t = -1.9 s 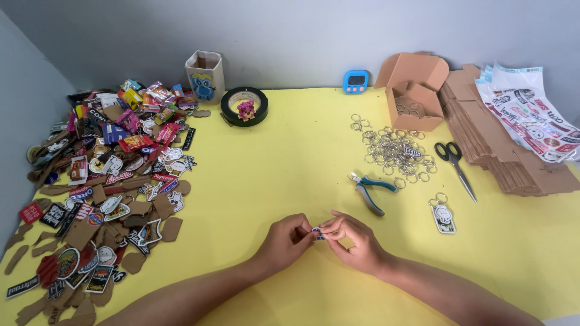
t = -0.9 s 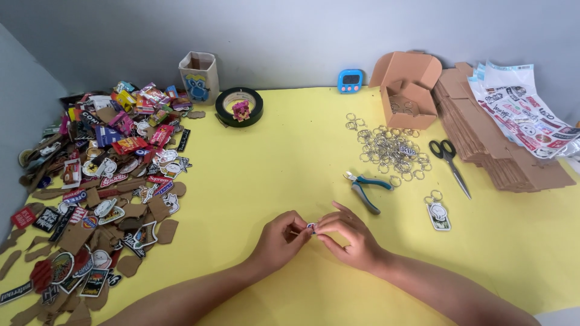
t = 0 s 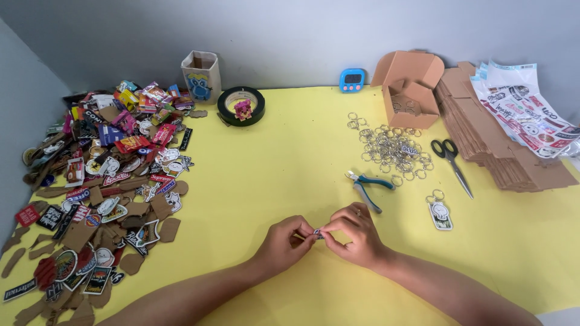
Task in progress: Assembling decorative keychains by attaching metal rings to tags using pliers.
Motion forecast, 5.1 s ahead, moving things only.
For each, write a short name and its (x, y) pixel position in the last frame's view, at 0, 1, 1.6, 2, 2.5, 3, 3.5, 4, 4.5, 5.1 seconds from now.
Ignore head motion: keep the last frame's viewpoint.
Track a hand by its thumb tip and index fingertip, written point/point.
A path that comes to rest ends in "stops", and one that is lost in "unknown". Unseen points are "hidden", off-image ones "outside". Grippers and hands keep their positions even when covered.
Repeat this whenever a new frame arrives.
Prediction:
left hand: (313, 237)/(310, 240) (314, 236)/(295, 227) (316, 242)/(301, 233) (314, 238)/(293, 231) (315, 242)/(297, 235) (313, 236)/(291, 230) (314, 237)/(292, 232) (316, 242)/(294, 234) (314, 238)/(291, 232) (315, 239)/(297, 232)

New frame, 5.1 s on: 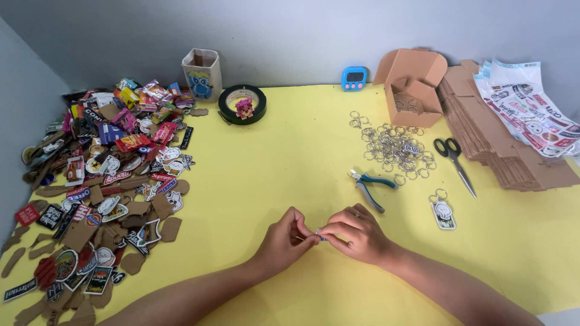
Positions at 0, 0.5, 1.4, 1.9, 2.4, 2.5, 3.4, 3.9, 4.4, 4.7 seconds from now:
small NBA logo cardboard tag: (320, 237) (321, 237) (319, 231) (317, 239) (321, 234) (321, 231) (317, 223) (314, 221) (317, 225) (318, 227)
thin metal needle: hidden hidden (315, 222) hidden hidden hidden hidden hidden (334, 227) (330, 229)
left hand: (317, 238)/(300, 231) (318, 241)/(296, 235) (315, 235)/(292, 229) (316, 239)/(297, 233) (315, 237)/(295, 232) (315, 237)/(295, 232) (311, 226)/(292, 226) (307, 220)/(318, 211) (313, 226)/(310, 223) (314, 228)/(310, 227)
right hand: (322, 231)/(322, 231) (322, 230)/(327, 230) (322, 230)/(325, 229) (318, 235)/(325, 234) (323, 228)/(329, 227) (322, 231)/(327, 230) (341, 216)/(338, 217) (325, 244)/(325, 244) (333, 230)/(337, 232) (332, 228)/(335, 230)

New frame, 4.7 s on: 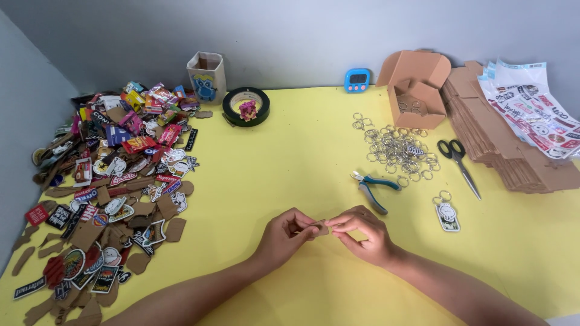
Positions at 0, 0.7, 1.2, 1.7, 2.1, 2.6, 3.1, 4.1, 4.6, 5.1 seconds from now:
small NBA logo cardboard tag: (321, 228) (322, 230) (321, 234) (323, 236) stops
left hand: (316, 229)/(313, 228) (317, 232)/(315, 230) (318, 233)/(312, 231) (318, 237)/(314, 239) stops
right hand: (335, 230)/(337, 231) (333, 228)/(340, 235) (326, 231)/(324, 230) (325, 230)/(328, 231) (328, 226)/(330, 225) (333, 223)/(329, 226) (327, 229)/(326, 229) (323, 235)/(329, 233) (328, 228)/(333, 229) (322, 233)/(331, 234)

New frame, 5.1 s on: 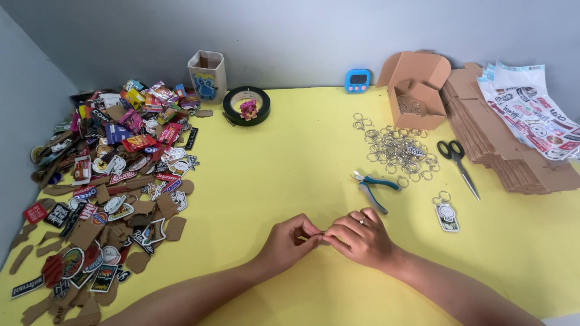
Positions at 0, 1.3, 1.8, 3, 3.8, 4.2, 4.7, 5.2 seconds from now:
small NBA logo cardboard tag: (324, 240) (317, 221) (320, 218) (328, 235) (326, 233) (323, 231) (319, 216) (324, 205)
thin metal needle: hidden (328, 238) hidden hidden (326, 225) hidden hidden hidden
left hand: (320, 238)/(317, 239) (309, 219)/(302, 216) (317, 229)/(322, 218) (322, 238)/(320, 238) (320, 239)/(317, 241) (320, 236)/(317, 236) (315, 225)/(316, 218) (321, 210)/(318, 205)
right hand: (323, 233)/(333, 234) (337, 237)/(337, 238) (325, 246)/(327, 244) (330, 231)/(334, 232) (322, 237)/(329, 236) (322, 231)/(329, 230) (321, 219)/(325, 219) (326, 208)/(329, 209)

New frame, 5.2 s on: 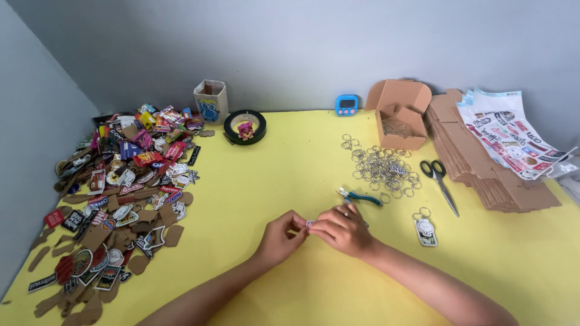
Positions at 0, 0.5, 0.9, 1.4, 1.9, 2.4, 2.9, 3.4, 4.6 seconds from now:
small NBA logo cardboard tag: (310, 225) (323, 214) (326, 214) (322, 208) (322, 207) (324, 212) (325, 212) (326, 214) (336, 258)
metal key ring with chain: hidden hidden hidden hidden hidden hidden (393, 190) (405, 180) (336, 216)
left hand: (308, 230)/(305, 225) (321, 220)/(318, 216) (324, 220)/(323, 216) (317, 212)/(315, 209) (316, 211)/(314, 209) (318, 216)/(316, 212) (318, 217)/(317, 214) (319, 218)/(317, 214) (335, 237)/(331, 228)
right hand: (311, 228)/(314, 229) (325, 212)/(328, 211) (328, 212)/(331, 214) (333, 208)/(333, 210) (344, 214)/(346, 213) (403, 198)/(398, 193) (403, 195)/(400, 192) (415, 184)/(409, 176) (337, 212)/(337, 211)

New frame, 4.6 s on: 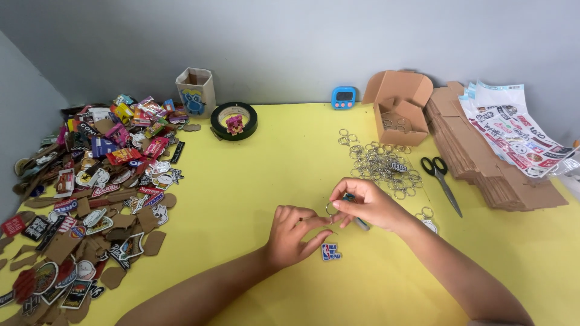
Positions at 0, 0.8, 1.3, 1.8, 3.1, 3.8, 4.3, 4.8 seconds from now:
metal key ring with chain: (332, 209) (327, 210) (323, 214) stops
teal-handled pliers: (353, 205) (353, 205) (351, 201) (359, 200) (337, 207) (337, 209) (336, 210) (333, 213)
left hand: (330, 231)/(326, 221) (327, 224)/(327, 220) (321, 213)/(320, 208) (319, 211)/(316, 199) (316, 209)/(306, 200) (319, 212)/(313, 202) (317, 210)/(320, 216) (314, 215)/(312, 225)
right hand: (333, 205)/(333, 204) (332, 208)/(327, 205) (342, 241)/(342, 191) (356, 208)/(354, 190) (330, 207)/(336, 206) (332, 211)/(335, 208) (328, 211)/(332, 210) (326, 213)/(332, 211)

